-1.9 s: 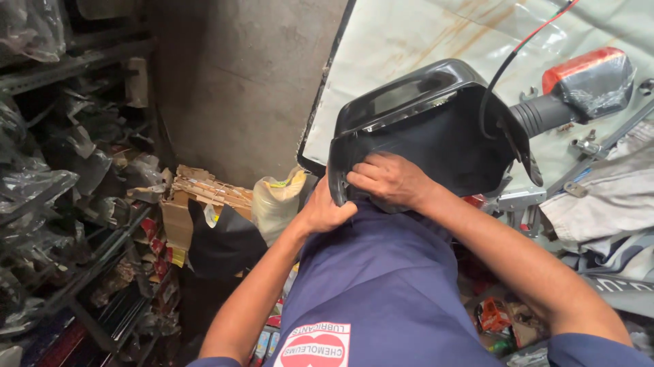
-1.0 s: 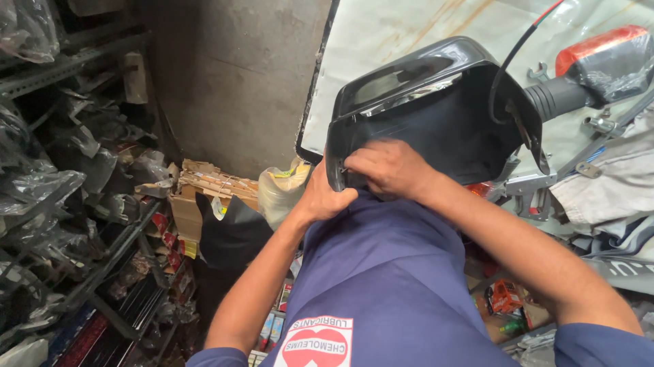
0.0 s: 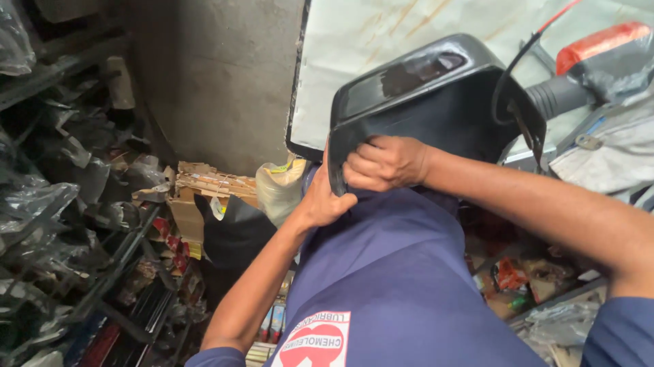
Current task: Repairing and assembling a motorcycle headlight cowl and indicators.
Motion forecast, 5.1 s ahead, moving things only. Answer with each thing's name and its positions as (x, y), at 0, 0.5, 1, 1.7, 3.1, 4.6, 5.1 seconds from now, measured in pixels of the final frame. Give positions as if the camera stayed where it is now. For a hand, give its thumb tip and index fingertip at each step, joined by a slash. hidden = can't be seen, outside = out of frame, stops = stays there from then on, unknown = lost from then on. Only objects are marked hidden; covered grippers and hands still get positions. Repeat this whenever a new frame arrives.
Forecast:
black headlight cowl with attached indicator: (434, 114) (424, 110) (425, 112) (429, 120) (449, 172) (379, 170) (385, 159)
small metal blade tool: hidden hidden hidden (408, 193) hidden (402, 208) (406, 214)
left hand: (350, 198)/(333, 130) (344, 197)/(344, 171) (347, 192)/(350, 181) (339, 192)/(343, 172) (334, 309)/(356, 280) (386, 221)/(377, 207) (392, 223)/(384, 213)
right hand: (360, 173)/(351, 163) (353, 176)/(350, 172) (353, 181)/(344, 172) (403, 170)/(392, 165) unknown

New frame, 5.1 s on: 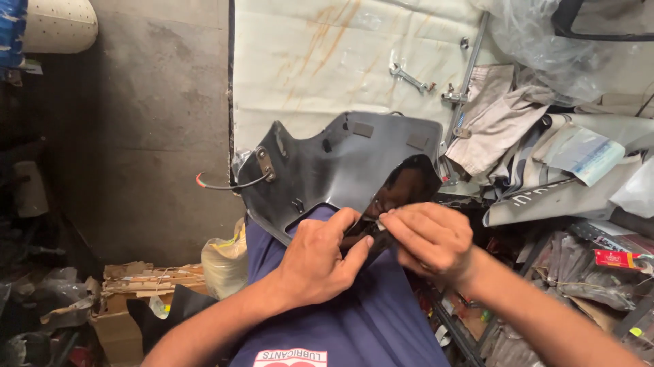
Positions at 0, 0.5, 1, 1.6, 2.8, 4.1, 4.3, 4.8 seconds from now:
black headlight cowl with attached indicator: (342, 175) (351, 173) (419, 225) (368, 197) (345, 201) (320, 132) (319, 132) (328, 145)
orange indicator with black stalk and wire: hidden hidden hidden (420, 175) (519, 277) (471, 279) (451, 266) (431, 242)
small metal blade tool: (380, 224) (398, 241) hidden hidden hidden hidden hidden hidden
left hand: (369, 239)/(358, 231) (373, 237)/(372, 216) (355, 307)/(372, 268) (336, 240)/(331, 230) (387, 232)/(367, 226) (365, 220)/(361, 219) (364, 220)/(362, 217) (362, 213)/(349, 207)
right hand: (392, 214)/(391, 207) (387, 224)/(385, 226) (512, 224)/(504, 217) (413, 176)/(424, 166) (588, 292)/(537, 253) (533, 253)/(512, 239) (512, 254)/(498, 241) (496, 265)/(476, 241)

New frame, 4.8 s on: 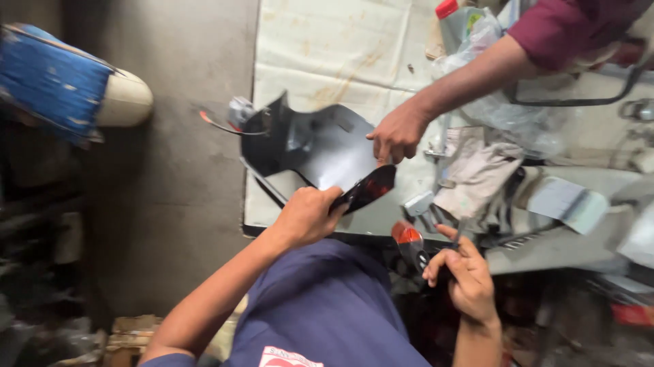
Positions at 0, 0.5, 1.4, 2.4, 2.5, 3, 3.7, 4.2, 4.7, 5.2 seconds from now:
black headlight cowl with attached indicator: (319, 155) (328, 167) (330, 169) (337, 168) (348, 170) (331, 172) (334, 160) (329, 151) (329, 156) (328, 159)
orange indicator with black stalk and wire: (411, 245) (384, 229) hidden hidden hidden hidden hidden hidden hidden (375, 214)
left hand: (346, 207)/(336, 203) (344, 199)/(337, 192) (344, 197)/(336, 191) (358, 204)/(355, 192) (361, 205)/(360, 191) (355, 205)/(343, 198) (352, 205)/(355, 203) (345, 179)/(347, 180) (359, 205)/(363, 191) (350, 195)/(349, 199)
right hand: (458, 250)/(441, 233) (412, 257)/(399, 242) (375, 209)/(372, 197) (375, 198)/(379, 198) (380, 200)/(384, 200) (367, 210)/(370, 206) (371, 208)/(373, 198) (379, 207)/(379, 198) (377, 212)/(377, 206) (374, 215)/(376, 206)

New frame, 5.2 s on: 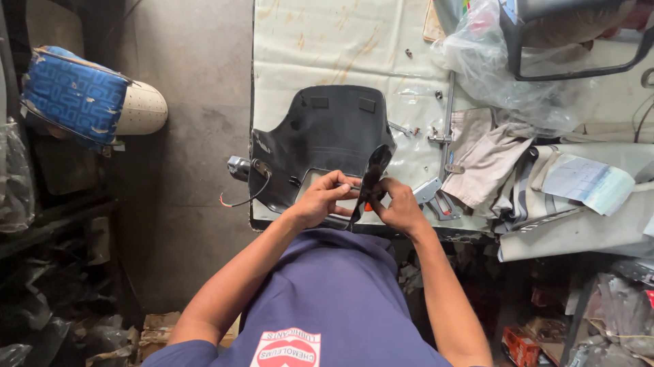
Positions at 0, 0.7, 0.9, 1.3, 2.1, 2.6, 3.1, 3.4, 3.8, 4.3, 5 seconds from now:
black headlight cowl with attached indicator: (322, 148) (315, 145) (313, 144) (316, 145) (315, 142) (306, 144) (301, 146) (300, 146) (299, 146) (299, 147) (325, 141)
orange indicator with black stalk and wire: (372, 200) (370, 199) (383, 204) (371, 219) (380, 207) (378, 201) (376, 204) (378, 203) (379, 202) (385, 206) (333, 248)
left hand: (345, 182)/(344, 186) (330, 171)/(335, 173) (324, 167)/(329, 171) (312, 168)/(318, 172) (306, 174)/(286, 152) (333, 201)/(327, 168) (335, 205)/(335, 171) (333, 208)/(336, 170) (335, 211)/(337, 177) (339, 210)/(345, 178) (319, 217)/(323, 201)
right hand: (371, 201)/(373, 192) (365, 214)/(371, 189) (380, 212)/(383, 190) (380, 213)/(377, 194) (401, 209)/(377, 193) (400, 192)/(379, 186) (366, 212)/(376, 191) (367, 212)/(375, 190) (366, 212)/(375, 191) (373, 212)/(380, 196) (343, 268)/(346, 231)

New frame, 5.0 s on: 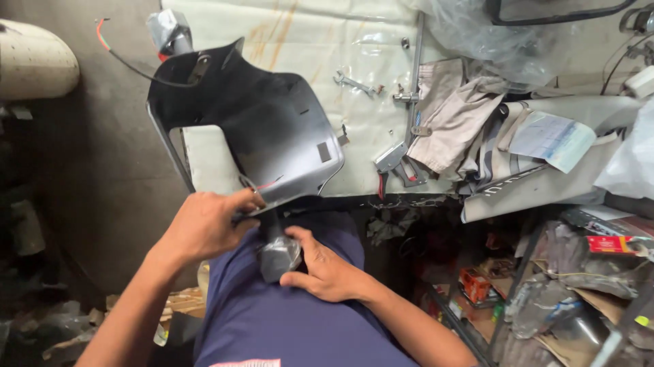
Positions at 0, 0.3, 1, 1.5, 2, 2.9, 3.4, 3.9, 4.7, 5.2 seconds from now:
black headlight cowl with attached indicator: (250, 131) (257, 126) (271, 121) (276, 118) (263, 126) stops
orange indicator with black stalk and wire: (278, 253) (289, 247) (304, 245) (306, 238) (289, 241) stops
small oval metal plate with holes: (421, 131) (421, 131) (421, 131) hidden hidden (302, 140) (295, 143) (294, 136) (304, 151) (285, 170)
left hand: (256, 223)/(259, 202) (258, 223)/(266, 206) (281, 229)/(280, 214) (280, 222)/(282, 205) (263, 163)/(247, 174) (235, 118)/(242, 106) (291, 134)/(295, 127) (277, 134)/(285, 127) (273, 126)/(272, 119) (273, 119)/(275, 126)
right hand: (290, 277)/(294, 229) (380, 151)/(380, 147) (433, 124)/(433, 115) (422, 116)/(428, 113) (300, 170)/(296, 163) (308, 147)/(297, 134) (301, 144)/(289, 140) (302, 142)/(290, 128) (290, 141)/(275, 124) (276, 137)/(274, 127)

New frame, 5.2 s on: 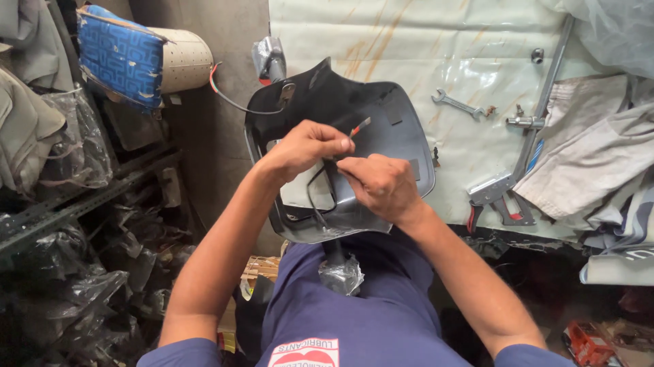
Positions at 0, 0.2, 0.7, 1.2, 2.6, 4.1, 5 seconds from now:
black headlight cowl with attached indicator: (340, 151) (340, 151) (340, 151) (340, 151) (330, 163) (342, 158) (341, 154)
small oval metal plate with holes: (351, 198) (341, 204) (318, 219) (322, 236) (319, 239) (333, 235) (331, 233)
left hand: (348, 146)/(351, 153) (345, 136)/(347, 138) (336, 112)/(340, 120) (317, 119)/(323, 124) (333, 253)/(322, 239) (344, 253)/(334, 236) (341, 250)/(334, 233)
right hand: (344, 169)/(344, 160) (347, 168)/(345, 160) (333, 212)/(328, 205) (334, 242)/(329, 233) (357, 190)/(348, 188) (333, 234)/(330, 235) (326, 213)/(330, 222)

